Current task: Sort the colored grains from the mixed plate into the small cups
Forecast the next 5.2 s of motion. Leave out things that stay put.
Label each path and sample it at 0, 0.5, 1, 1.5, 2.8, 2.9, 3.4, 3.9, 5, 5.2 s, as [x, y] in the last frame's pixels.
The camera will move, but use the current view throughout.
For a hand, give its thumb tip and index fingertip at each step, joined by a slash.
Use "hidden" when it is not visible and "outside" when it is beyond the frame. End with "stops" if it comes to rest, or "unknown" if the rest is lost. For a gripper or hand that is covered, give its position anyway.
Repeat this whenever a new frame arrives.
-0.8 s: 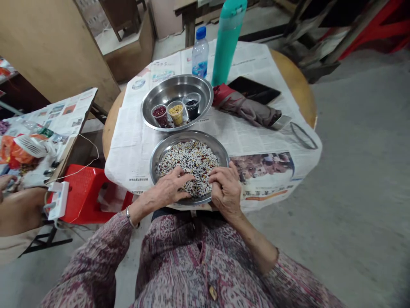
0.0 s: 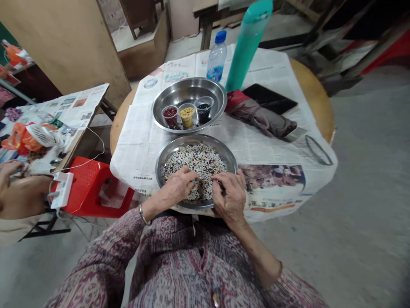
mixed colored grains: [195, 172] [196, 173] [188, 174] [188, 174] [188, 174] [188, 174] [189, 175] [187, 168] stops
left hand: [191, 182]/[199, 180] [196, 158]/[199, 157] [170, 177]/[174, 178] [170, 177]/[176, 177] [171, 178]/[175, 177] [168, 174]/[171, 173] [167, 171]/[172, 172] [167, 173]/[170, 169] [163, 172]/[167, 175] [164, 170]/[168, 175]
right hand: [215, 183]/[209, 180] [217, 183]/[215, 174] [216, 184]/[213, 177] [216, 185]/[212, 181] [214, 184]/[208, 180] [210, 181]/[206, 177] [180, 159]/[185, 152] [176, 192]/[169, 187] [195, 194]/[192, 198] [193, 192]/[188, 193]

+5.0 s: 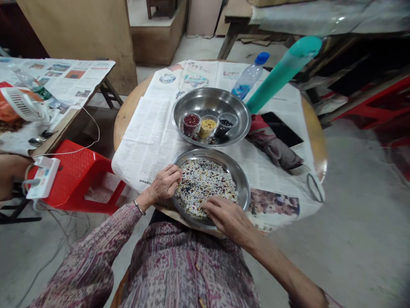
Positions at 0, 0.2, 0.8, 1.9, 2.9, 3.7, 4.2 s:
left hand: [177, 181]/[180, 185] [178, 179]/[181, 185] [178, 178]/[185, 177] stops
right hand: [206, 209]/[202, 212] [202, 205]/[196, 205] [203, 190]/[194, 190] [212, 202]/[208, 192] [211, 216]/[206, 220] [215, 174]/[210, 167] [218, 192]/[213, 188]

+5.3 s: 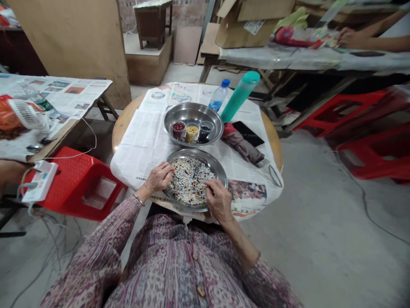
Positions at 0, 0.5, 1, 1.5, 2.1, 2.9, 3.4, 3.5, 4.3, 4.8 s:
left hand: [171, 172]/[176, 174] [171, 173]/[176, 174] [180, 168]/[183, 158] [191, 179]/[194, 182] [184, 181]/[188, 179] [188, 190]/[196, 186] [184, 194]/[187, 197] [185, 187]/[187, 189] [193, 194]/[200, 196] [196, 183]/[200, 185]
right hand: [209, 187]/[201, 184] [207, 187]/[200, 185] [209, 175]/[205, 171] [203, 178]/[195, 180] [206, 178]/[199, 175] [201, 188]/[191, 182] [207, 189]/[202, 189] [208, 188]/[202, 187] [211, 182]/[204, 180] [212, 190]/[208, 191]

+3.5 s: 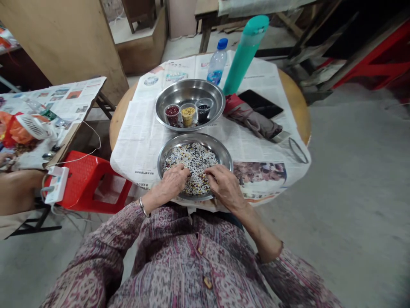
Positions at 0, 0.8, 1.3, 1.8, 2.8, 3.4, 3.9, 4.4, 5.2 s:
left hand: [184, 177]/[187, 178] [192, 183]/[200, 185] [195, 171]/[200, 173] [200, 167]/[206, 165] [183, 160]/[186, 158] [207, 162]/[214, 154] [195, 159]/[203, 161] [205, 166]/[207, 168] [206, 182]/[211, 183]
right hand: [208, 175]/[203, 175] [210, 169]/[203, 167] [212, 177]/[209, 179] [214, 177]/[208, 178] [218, 176]/[210, 169] [219, 176]/[213, 167] stops

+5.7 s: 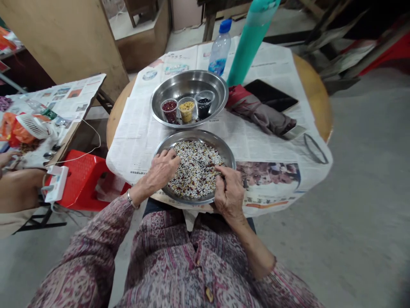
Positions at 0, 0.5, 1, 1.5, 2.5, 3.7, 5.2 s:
left hand: [178, 164]/[179, 163] [204, 168]/[213, 167] [210, 190]/[212, 185] [189, 159]/[189, 152] [188, 167]/[197, 165] [211, 175]/[217, 173] [164, 170]/[168, 175]
right hand: [218, 178]/[213, 168] [219, 178]/[213, 168] [221, 178]/[217, 166] [220, 178]/[216, 166] [220, 178]/[215, 167] [223, 178]/[217, 166] [195, 166]/[190, 164]

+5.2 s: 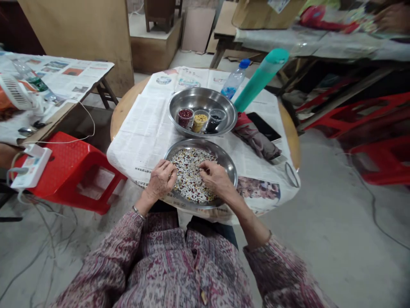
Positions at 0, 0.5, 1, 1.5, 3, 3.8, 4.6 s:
right hand: [203, 172]/[197, 169] [207, 177]/[198, 173] [195, 178]/[190, 178] [199, 178]/[191, 172] [192, 186]/[186, 179] [202, 173]/[193, 173] [187, 188]/[181, 188]

